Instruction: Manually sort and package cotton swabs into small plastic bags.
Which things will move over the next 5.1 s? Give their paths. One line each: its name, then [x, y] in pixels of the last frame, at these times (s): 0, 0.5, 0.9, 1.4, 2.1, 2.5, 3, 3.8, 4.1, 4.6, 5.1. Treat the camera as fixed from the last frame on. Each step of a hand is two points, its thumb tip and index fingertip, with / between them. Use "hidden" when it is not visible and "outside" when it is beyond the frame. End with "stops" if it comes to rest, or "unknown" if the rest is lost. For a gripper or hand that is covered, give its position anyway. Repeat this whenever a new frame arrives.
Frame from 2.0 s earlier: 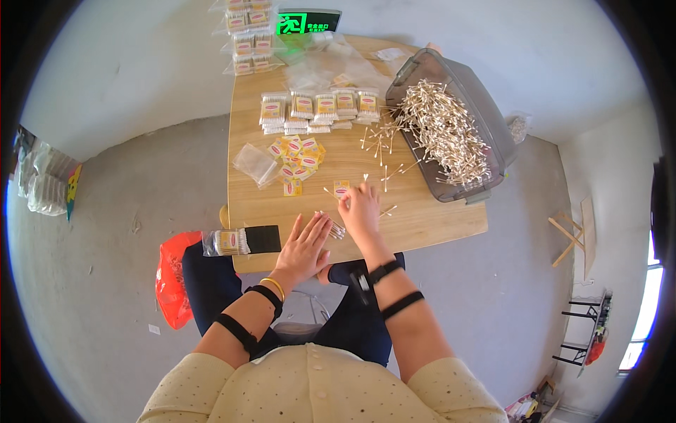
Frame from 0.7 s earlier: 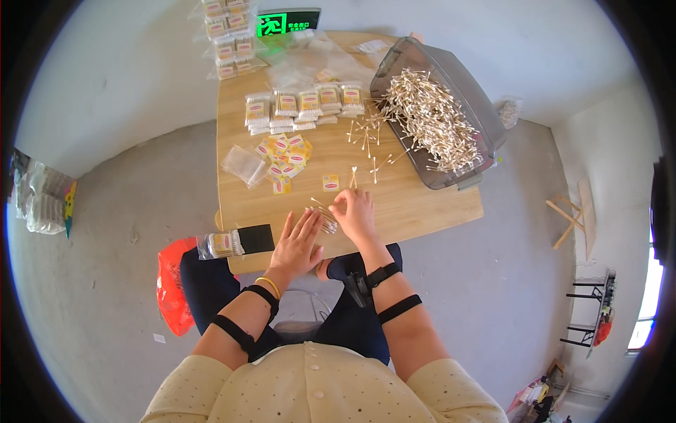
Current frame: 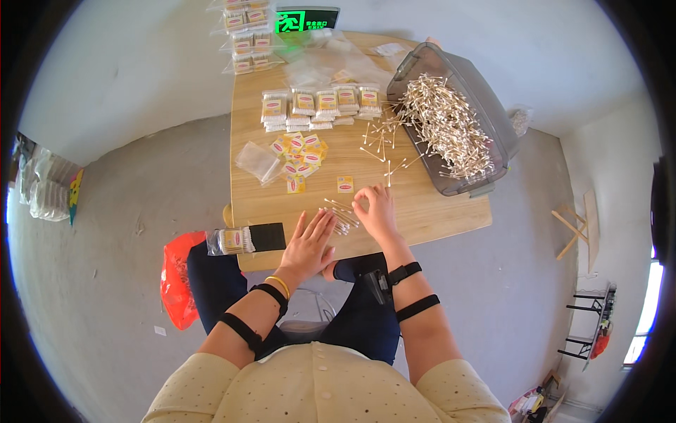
bunch of cotton swabs: [340, 223] [341, 222] [339, 221] [346, 224] [340, 225] [340, 226] [339, 228] [340, 226] [340, 221] [339, 219] [317, 216]
right hand: [356, 204]/[357, 198] [350, 185]/[340, 171] [354, 222]/[348, 205] [367, 236]/[369, 219] [347, 223]/[354, 206] [371, 219]/[372, 216] [363, 222]/[363, 212] [364, 227]/[366, 213] [361, 228]/[363, 212] [357, 224]/[360, 208] [327, 206]/[333, 189]

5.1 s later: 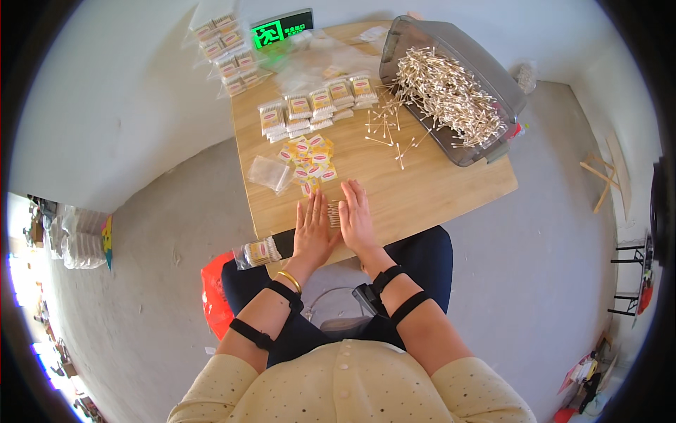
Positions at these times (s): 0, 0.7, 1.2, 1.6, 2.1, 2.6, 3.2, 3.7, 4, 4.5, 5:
bunch of cotton swabs: [334, 214] [347, 211] [352, 212] [347, 213] [342, 214] [341, 215] [340, 218] [340, 218] [340, 218] [340, 218] [344, 213]
single cotton swab: hidden hidden hidden hidden hidden [344, 206] [333, 207] [293, 267] [227, 298] hidden hidden
right hand: [344, 201]/[346, 183] [371, 205]/[372, 188] unknown

